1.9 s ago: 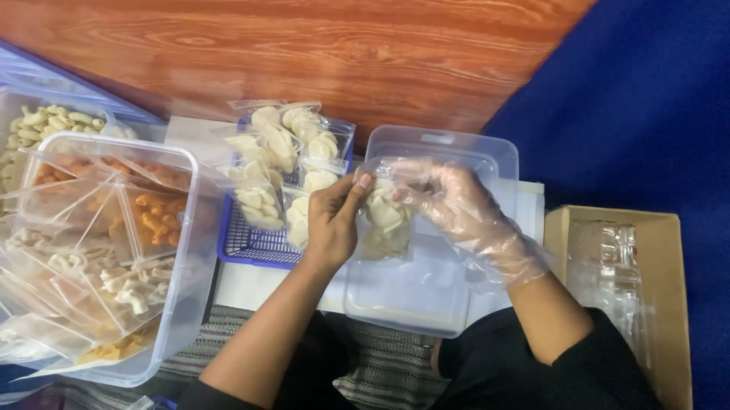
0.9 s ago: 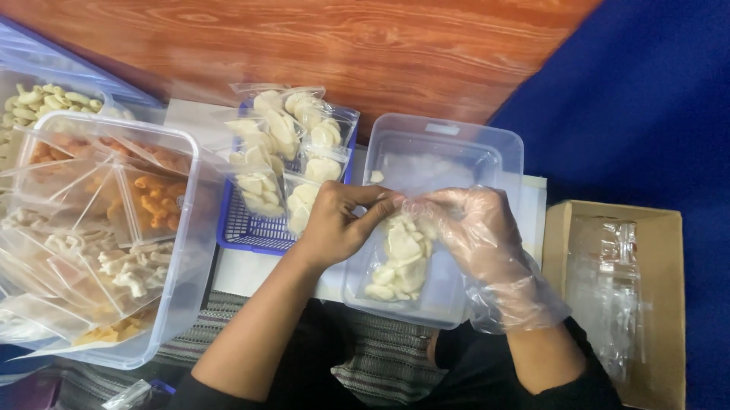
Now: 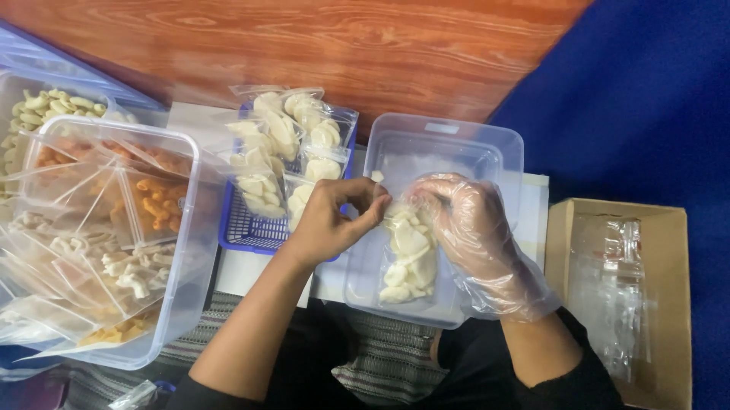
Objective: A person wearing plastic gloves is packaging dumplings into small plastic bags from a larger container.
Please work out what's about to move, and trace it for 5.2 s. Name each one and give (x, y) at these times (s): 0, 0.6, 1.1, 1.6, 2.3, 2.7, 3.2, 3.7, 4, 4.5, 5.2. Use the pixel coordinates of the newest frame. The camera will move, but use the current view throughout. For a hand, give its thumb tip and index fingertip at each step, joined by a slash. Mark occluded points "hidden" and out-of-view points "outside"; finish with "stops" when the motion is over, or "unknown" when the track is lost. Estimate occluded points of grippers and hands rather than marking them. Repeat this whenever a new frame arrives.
zip bag of pale round slices: (408, 253) (412, 258) (399, 255) (393, 250) (374, 252) (380, 246) (390, 243) (390, 216) (399, 195) (396, 203) (397, 213)
left hand: (388, 200)/(387, 210) (385, 203)/(395, 198) (383, 198)/(391, 195) (381, 190)/(388, 192) (384, 195)/(387, 190) (387, 203)/(387, 191) (375, 178)/(386, 188) (381, 176)/(388, 178) (410, 223)/(401, 183) (401, 231)/(396, 200) (400, 238)/(395, 208)
right hand: (409, 192)/(412, 191) (399, 199)/(398, 191) (396, 200)/(403, 198) (393, 191)/(403, 192) (400, 198)/(403, 201) (400, 198)/(400, 197) (407, 187)/(404, 184) (410, 167)/(418, 184) (427, 138)/(425, 170) (411, 167)/(417, 163) (411, 190)/(418, 186)

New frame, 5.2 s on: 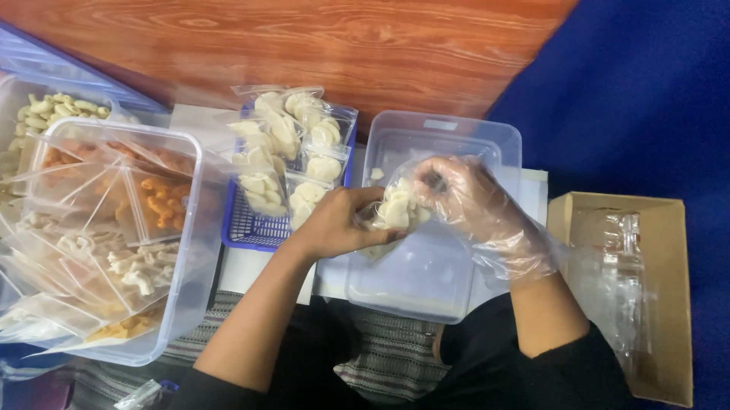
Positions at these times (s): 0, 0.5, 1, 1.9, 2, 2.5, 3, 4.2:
zip bag of pale round slices: (395, 211) (402, 216) (402, 225) (404, 290) (403, 287) (410, 294) (391, 299) (373, 309)
left hand: (398, 234)/(393, 206) (401, 242)/(398, 210) (414, 254)/(401, 222) (383, 243)/(390, 237) (383, 243)/(393, 243) (384, 243)/(395, 246) (392, 245)/(389, 241) (374, 252)/(379, 254)
right hand: (408, 186)/(414, 184) (419, 198)/(427, 194) (429, 198)/(431, 191) (431, 257)/(440, 257) (432, 261)/(440, 260) (448, 254)/(453, 260) (416, 271)/(424, 270) (403, 272)/(400, 280)

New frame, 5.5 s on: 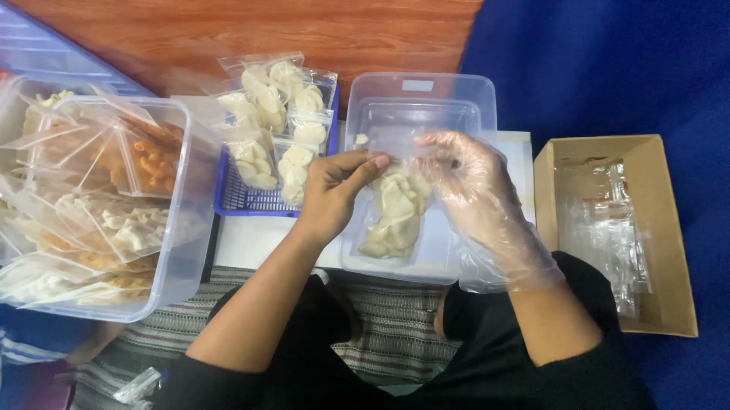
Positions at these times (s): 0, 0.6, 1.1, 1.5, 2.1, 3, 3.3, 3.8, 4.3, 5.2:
zip bag of pale round slices: (395, 212) (418, 214) (440, 199) (417, 203) (286, 170) (264, 171) (259, 168) (266, 182) stops
left hand: (385, 163)/(392, 163) (419, 152)/(426, 165) (447, 174)/(444, 163) (438, 165)/(434, 158) (298, 186)/(278, 154) (262, 183)/(249, 163) (260, 183)/(232, 173) (268, 181)/(252, 189) (291, 192)/(275, 191) (406, 195)/(402, 194)
right hand: (411, 162)/(414, 145) (438, 161)/(442, 131) (457, 168)/(464, 169) (439, 166)/(446, 163) (317, 193)/(313, 156) (272, 219)/(284, 180) (272, 222)/(279, 186) (272, 220)/(267, 169) (316, 203)/(305, 173) (608, 274)/(621, 262)

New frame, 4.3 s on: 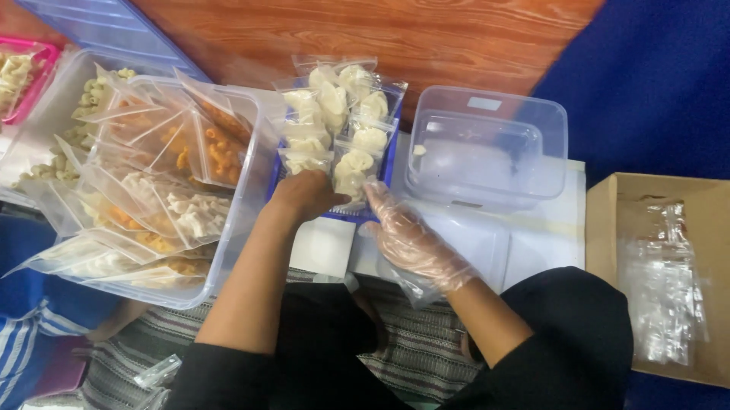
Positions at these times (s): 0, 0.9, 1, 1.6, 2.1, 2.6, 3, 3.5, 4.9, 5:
empty clear zip bag: hidden hidden hidden (636, 308) (636, 308) (636, 308) (643, 313) (636, 320) (659, 304) (653, 293)
left hand: (345, 201)/(325, 196) (460, 218)/(453, 216) (463, 219)/(455, 216) (566, 273)/(571, 275) (587, 309)/(587, 302) (596, 322)/(598, 298) (600, 325)/(597, 297) (598, 324)/(588, 301) (629, 309)/(637, 250) (669, 304)/(645, 216)
right hand: (372, 216)/(369, 186) (657, 325)/(670, 314) (643, 315)/(663, 325) (612, 325)/(622, 301) (603, 328)/(619, 319) (640, 325)/(646, 323) (640, 318)/(647, 313) (636, 315)/(636, 304) (699, 321)/(695, 313) (699, 314)/(699, 307)

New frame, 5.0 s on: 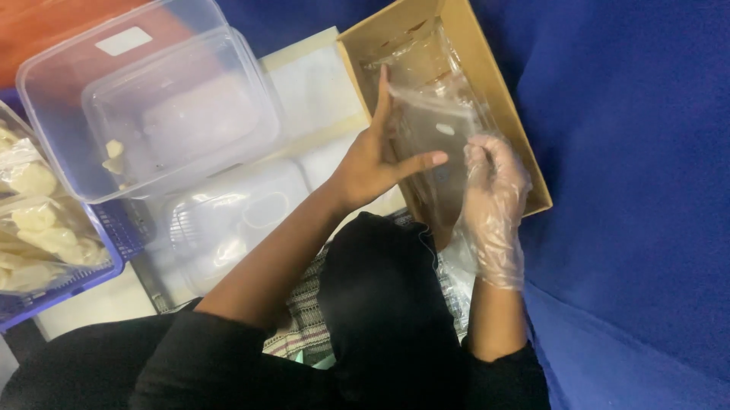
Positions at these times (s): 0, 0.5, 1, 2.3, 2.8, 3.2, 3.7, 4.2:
empty clear zip bag: (436, 148) (397, 120) (443, 142) (469, 118) (453, 122) (468, 129) (455, 126) hidden
clear plastic tub with white label: (148, 99) (148, 99) (148, 99) (172, 102) (149, 113) (125, 113) (125, 113) (151, 111)
left hand: (441, 164)/(379, 68) (435, 149)/(340, 37) (337, 207)/(334, 169) (124, 215)/(125, 202) (87, 239)/(105, 216) (59, 231)/(53, 199) (138, 225)/(105, 188) (83, 211)/(65, 184)
right hand: (473, 154)/(471, 145) (423, 156)/(425, 144) (460, 162)/(455, 153) (478, 118)/(493, 129) (471, 118)/(481, 123) (468, 125)/(480, 134) (455, 129)/(470, 122) (252, 133)/(280, 87)

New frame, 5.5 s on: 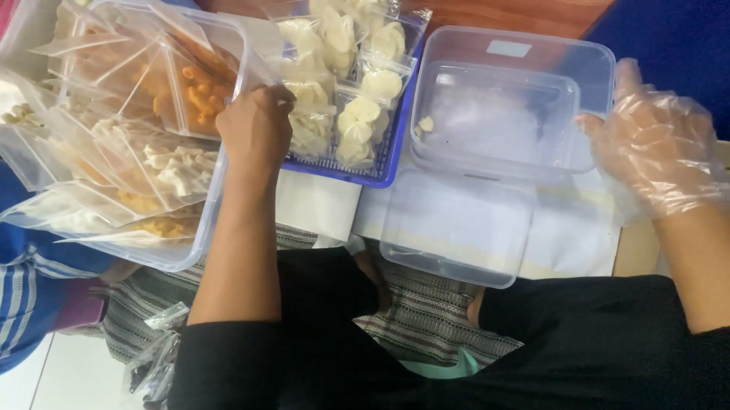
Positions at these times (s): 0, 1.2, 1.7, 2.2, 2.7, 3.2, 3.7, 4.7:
zip bag of pale round slices: (367, 9) (367, 9) outside (420, 0) (493, 141) (428, 100) (378, 97) (381, 138)
small pale slice fragment: (425, 124) (425, 124) (425, 124) (425, 124) (425, 124) (425, 124) (425, 124) (443, 137)
left hand: (284, 110)/(290, 102) (381, 30)/outside (398, 4)/(396, 9) (435, 1)/(428, 7) (534, 113)/(494, 52) (473, 127)/(415, 41) (410, 125)/(371, 65) (410, 165)/(385, 108)
right hand: (593, 116)/(638, 78) (506, 180)/(494, 142) (514, 179)/(503, 143) (515, 146)/(527, 76) (452, 179)/(462, 149) (430, 191)/(428, 120) (459, 126)/(446, 106) (442, 136)/(431, 132)

